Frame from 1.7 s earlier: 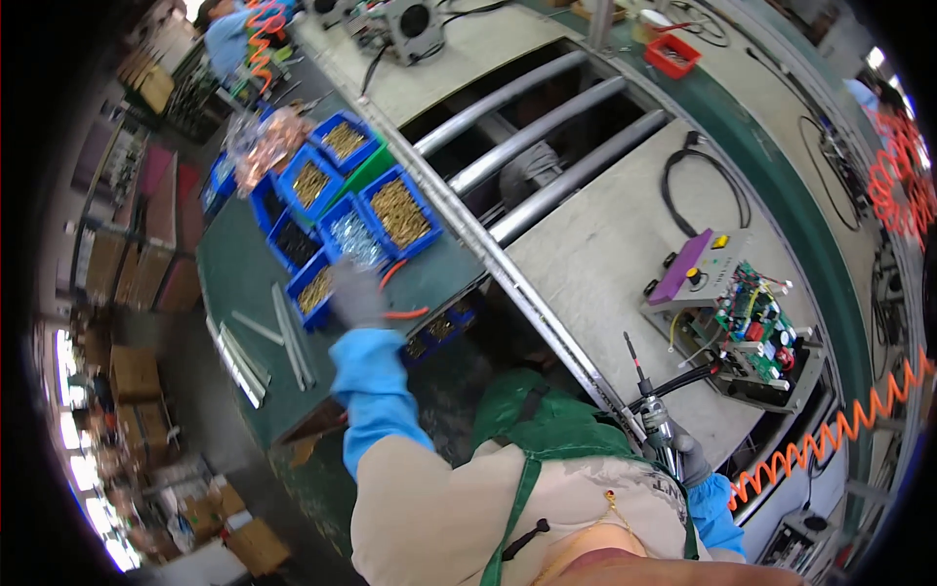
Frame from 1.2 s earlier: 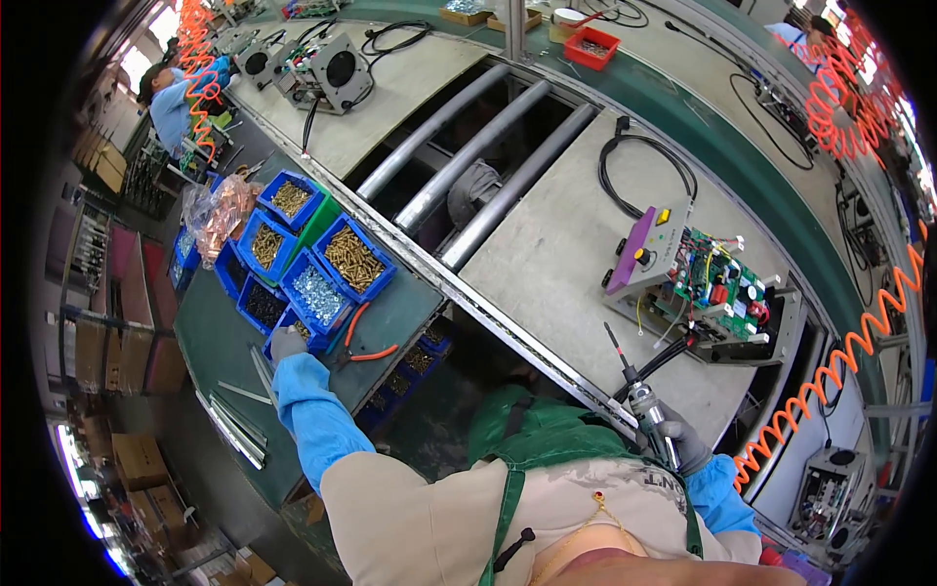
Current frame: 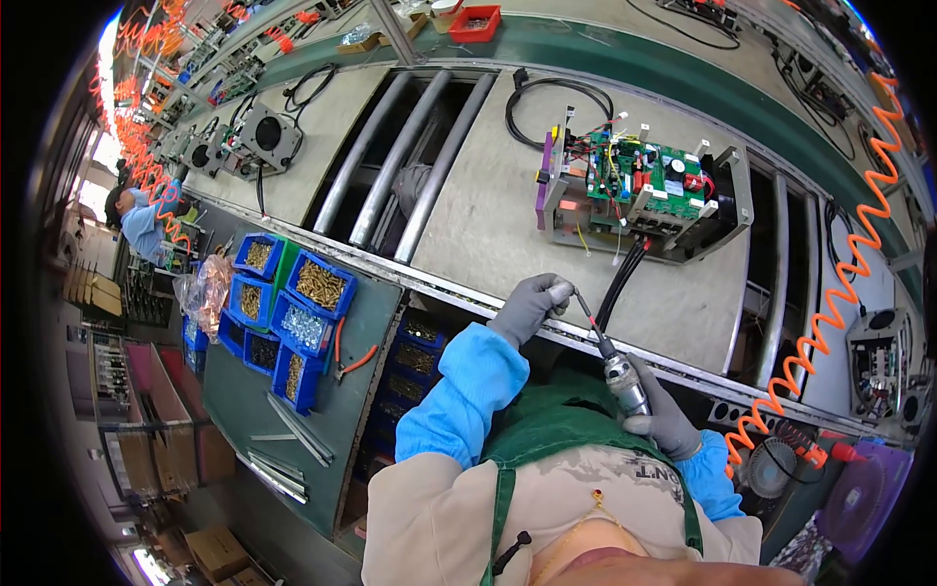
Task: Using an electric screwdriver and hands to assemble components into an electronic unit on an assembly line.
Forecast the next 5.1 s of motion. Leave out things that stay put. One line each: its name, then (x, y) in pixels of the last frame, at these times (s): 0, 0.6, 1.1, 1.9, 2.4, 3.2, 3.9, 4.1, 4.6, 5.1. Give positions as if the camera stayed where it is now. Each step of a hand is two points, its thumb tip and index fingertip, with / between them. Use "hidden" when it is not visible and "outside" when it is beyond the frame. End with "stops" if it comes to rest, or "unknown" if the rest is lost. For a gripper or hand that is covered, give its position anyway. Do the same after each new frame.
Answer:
silver power screwdriver: (621, 377) (573, 377) (556, 376) (578, 366) (605, 366) (611, 373) (614, 370) (607, 371) (613, 368) (607, 364)
small brass screw: hidden hidden (534, 289) (566, 279) (607, 269) (622, 269) (629, 269) (619, 275) (622, 268) (614, 266)
yellow ground wire with ring terminal: (581, 237) (581, 237) (581, 237) (581, 237) (581, 237) (572, 233) (562, 225) stops
left hand: (566, 282)/(569, 290) (535, 272)/(547, 283) (530, 271)/(544, 274) (559, 260)/(572, 261) (574, 256)/(585, 258) (576, 258)/(582, 255) (563, 240)/(573, 234) (568, 243)/(574, 233) (570, 248)/(576, 237) (566, 247)/(571, 241)
right hand: (627, 427)/(627, 359) (565, 430)/(587, 362) (545, 421)/(568, 359) (564, 411)/(589, 350) (592, 406)/(617, 353) (594, 416)/(619, 357) (601, 405)/(627, 355) (593, 410)/(622, 356) (599, 407)/(625, 354) (596, 402)/(619, 352)

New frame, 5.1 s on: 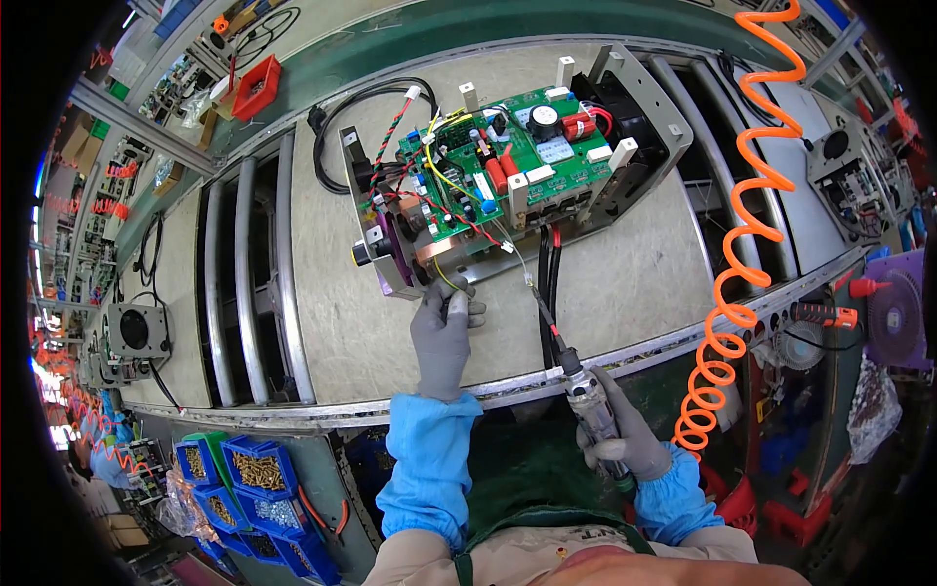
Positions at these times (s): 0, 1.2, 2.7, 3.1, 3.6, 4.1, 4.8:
silver power screwdriver: (587, 398) (565, 399) (538, 402) (529, 404) (518, 392) (512, 378) (512, 378)
small brass screw: (530, 281) (513, 288) (480, 297) (468, 299) (467, 287) (465, 274) (459, 271)
left hand: (461, 295)/(463, 281) (458, 290)/(455, 279) (455, 296)/(453, 284) (448, 293)/(446, 283) (454, 293)/(451, 279) (459, 294)/(444, 272) (463, 305)/(449, 267)
right hand: (599, 455)/(592, 371) (574, 454)/(577, 374) (544, 456)/(542, 386) (541, 460)/(537, 387) (523, 448)/(522, 375) (514, 424)/(512, 354) (515, 424)/(513, 355)

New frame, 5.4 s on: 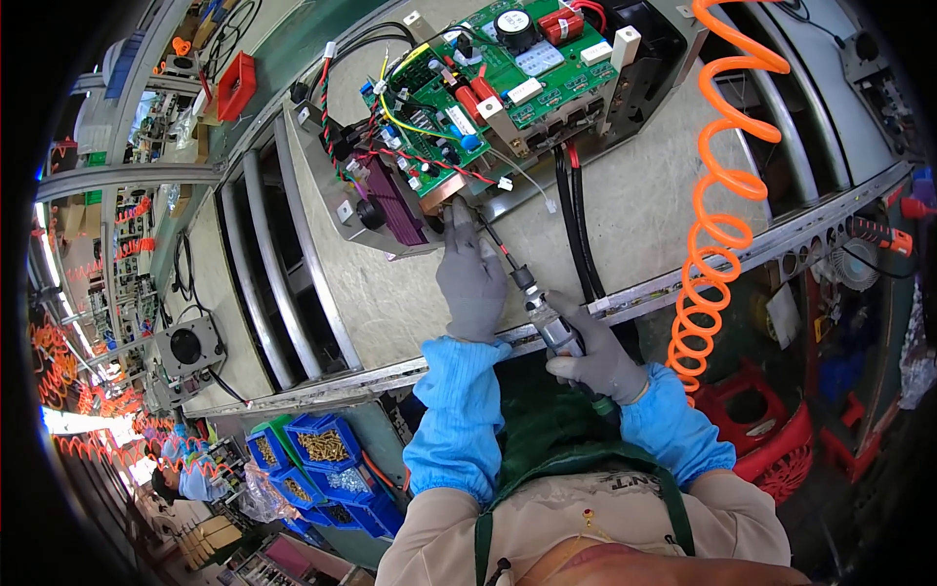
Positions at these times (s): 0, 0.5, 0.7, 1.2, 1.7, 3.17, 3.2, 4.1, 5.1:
silver power screwdriver: (546, 319) (544, 322) (543, 321) (541, 323) (542, 322) (558, 334) (561, 333) (579, 339) (574, 352)
yellow ground wire with ring terminal: (444, 207) hidden hidden hidden hidden (461, 231) (463, 230) (451, 217) (462, 218)
right hand: (554, 370)/(544, 304) (550, 366)/(542, 297) (549, 366)/(541, 296) (548, 368)/(541, 298) (550, 369)/(541, 298) (560, 380)/(556, 311) (563, 379)/(559, 310) (586, 394)/(580, 321) (590, 410)/(576, 332)

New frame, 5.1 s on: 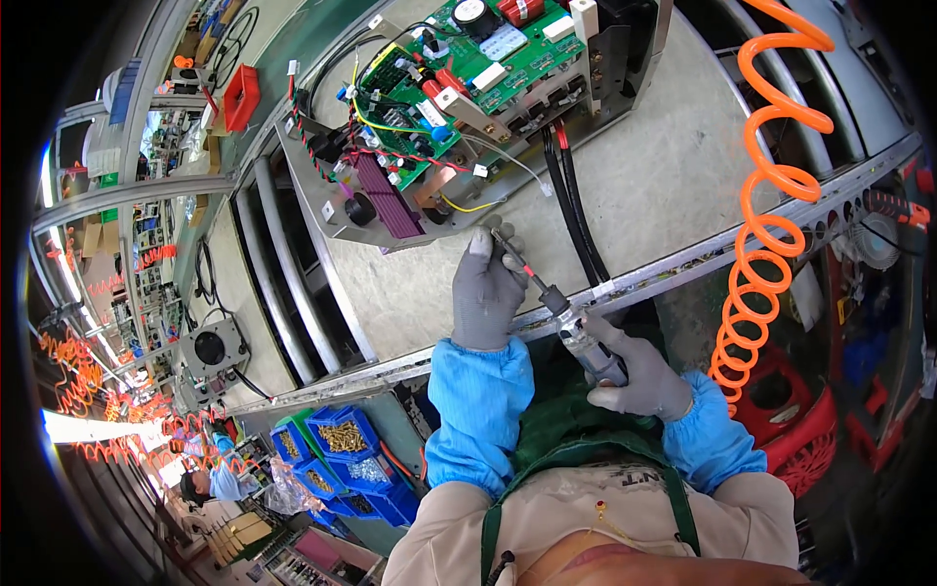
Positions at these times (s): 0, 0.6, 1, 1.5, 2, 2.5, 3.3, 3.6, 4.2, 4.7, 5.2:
silver power screwdriver: (580, 338) (579, 341) (596, 324) (578, 319) (553, 309) (548, 304) (539, 304) (537, 304) (539, 303) (647, 323) (687, 248)
small brass screw: (495, 231) (497, 242) (520, 206) (496, 214) (478, 207) (475, 202) hidden hidden hidden hidden hidden
yellow ground wire with ring terminal: (461, 208) (455, 205) (457, 207) (444, 212) (445, 211) (445, 209) (442, 204) (442, 203) (442, 201) (452, 206) (458, 198)
left hand: (475, 234)/(494, 218) (488, 234)/(483, 208) (469, 214)/(475, 199) (470, 214)/(471, 210) (467, 216)/(464, 209) (464, 213)/(459, 203) (464, 205)/(469, 201) (462, 204)/(471, 204) (463, 202)/(474, 207) (478, 194)/(460, 200) (579, 240)/(553, 227)
right hand: (597, 398)/(582, 318) (599, 401)/(582, 326) (606, 387)/(600, 306) (587, 377)/(575, 299) (557, 357)/(546, 286) (552, 356)/(543, 284) (541, 350)/(535, 283) (540, 350)/(535, 283) (540, 356)/(538, 282) (652, 386)/(641, 297) (693, 274)/(677, 214)

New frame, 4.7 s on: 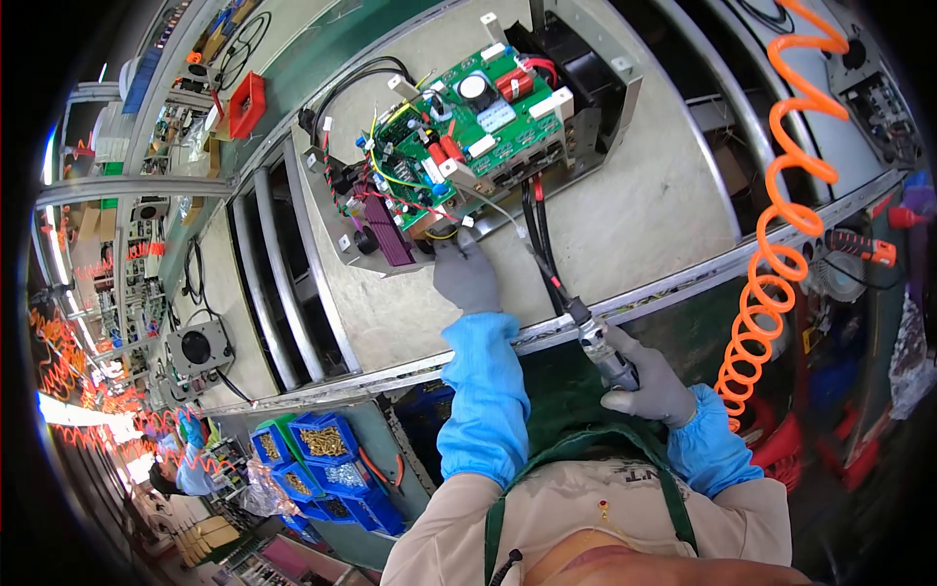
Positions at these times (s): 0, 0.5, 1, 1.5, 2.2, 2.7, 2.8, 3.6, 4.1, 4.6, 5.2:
silver power screwdriver: (600, 349) (642, 284) (608, 267) (558, 242) stops
black-sleeved red cable with white connector: (540, 246) (541, 238) (538, 282) (488, 274) (502, 271) (476, 251) (484, 246) (477, 188) (461, 167) stops
left hand: (465, 228)/(448, 231) (551, 274)/(528, 261) (505, 265)/(522, 242) (532, 311)/(518, 277) (509, 304)/(472, 251) (465, 252)/(517, 246) (462, 245)/(516, 242) (503, 198)/(488, 203) (481, 197)/(475, 188) (480, 196)/(466, 179) (476, 199)/(462, 176)
right hand: (607, 403)/(601, 327) (650, 308)/(639, 255) (553, 259)/(506, 222) (528, 272)/(477, 230) (544, 274)/(509, 245) (495, 274)/(447, 226) (513, 273)/(467, 224) (446, 172)/(441, 150) (425, 155)/(425, 135) (423, 144)/(429, 124) (425, 141)/(437, 126)

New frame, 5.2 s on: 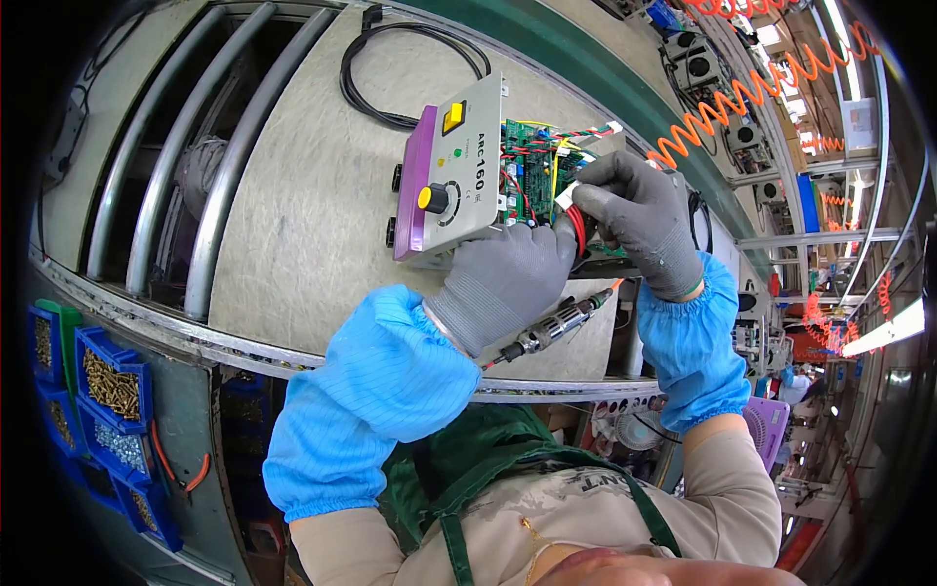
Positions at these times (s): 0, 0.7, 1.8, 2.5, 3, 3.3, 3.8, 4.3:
black-sleeved red cable with white connector: (577, 227) (588, 242) stops
left hand: (538, 252)/(552, 229) (539, 269)/(528, 257) (555, 247)/(544, 237) (570, 240)/(542, 240) (572, 228)/(532, 214) (570, 227)/(545, 214) (564, 231)/(546, 214) (562, 241)/(539, 214)
right hand: (581, 192)/(582, 186) (594, 203)/(600, 194) (579, 212)/(578, 201) (574, 204)/(573, 192) (575, 204)/(574, 188) (567, 203)/(573, 191) (577, 205)/(585, 199) (579, 205)/(584, 200)

